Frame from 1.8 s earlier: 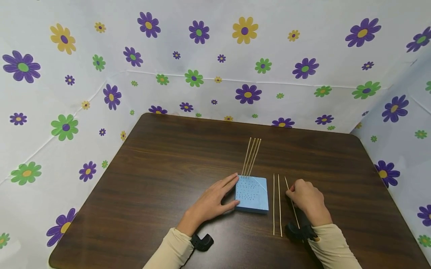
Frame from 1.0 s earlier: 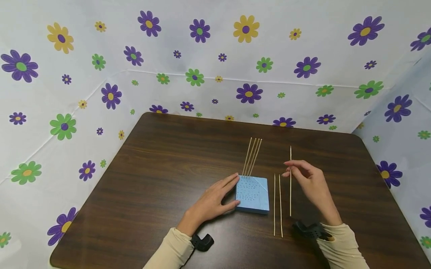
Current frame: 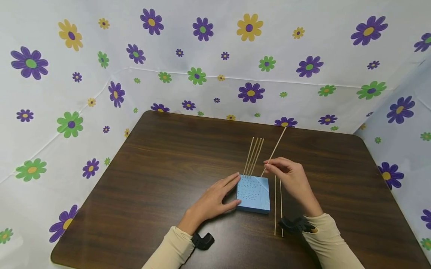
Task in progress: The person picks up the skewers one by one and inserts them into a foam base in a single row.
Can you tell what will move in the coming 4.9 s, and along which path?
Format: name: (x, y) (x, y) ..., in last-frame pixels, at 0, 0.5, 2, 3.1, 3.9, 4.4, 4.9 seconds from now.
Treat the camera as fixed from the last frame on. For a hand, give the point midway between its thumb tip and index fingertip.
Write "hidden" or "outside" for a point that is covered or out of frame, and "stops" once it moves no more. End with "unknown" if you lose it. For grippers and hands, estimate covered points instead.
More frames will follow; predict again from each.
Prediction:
wooden skewer: (273, 152) (263, 154) (261, 157) stops
wooden skewer: (281, 206) (281, 206) (281, 206) (281, 206) (281, 206) (283, 206) (293, 208)
right hand: (267, 166) (258, 168) (257, 170) (284, 172) (284, 192) (285, 194) (290, 197)

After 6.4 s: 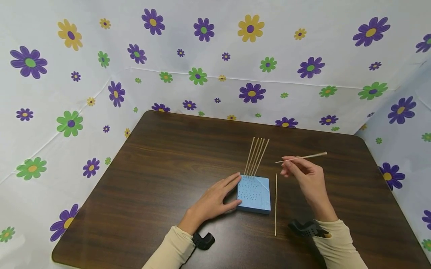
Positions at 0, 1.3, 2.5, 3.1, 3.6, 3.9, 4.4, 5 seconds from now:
wooden skewer: (302, 158) (269, 155) stops
wooden skewer: (276, 205) (276, 205) (276, 205) (276, 205) (276, 205) (283, 203) (293, 203) (284, 183)
right hand: (286, 163) (262, 168) (261, 170) (267, 172) (280, 190) (283, 192) (287, 192) (280, 170)

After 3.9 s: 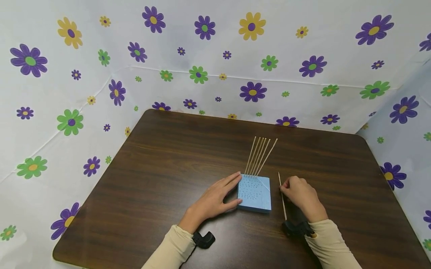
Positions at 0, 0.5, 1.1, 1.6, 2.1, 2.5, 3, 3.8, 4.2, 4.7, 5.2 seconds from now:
wooden skewer: (284, 203) (293, 203) (285, 183) (299, 157) (282, 153) (273, 154) (271, 155) stops
right hand: (283, 192) (288, 191) (281, 169) (285, 166) (276, 165) (267, 167) stops

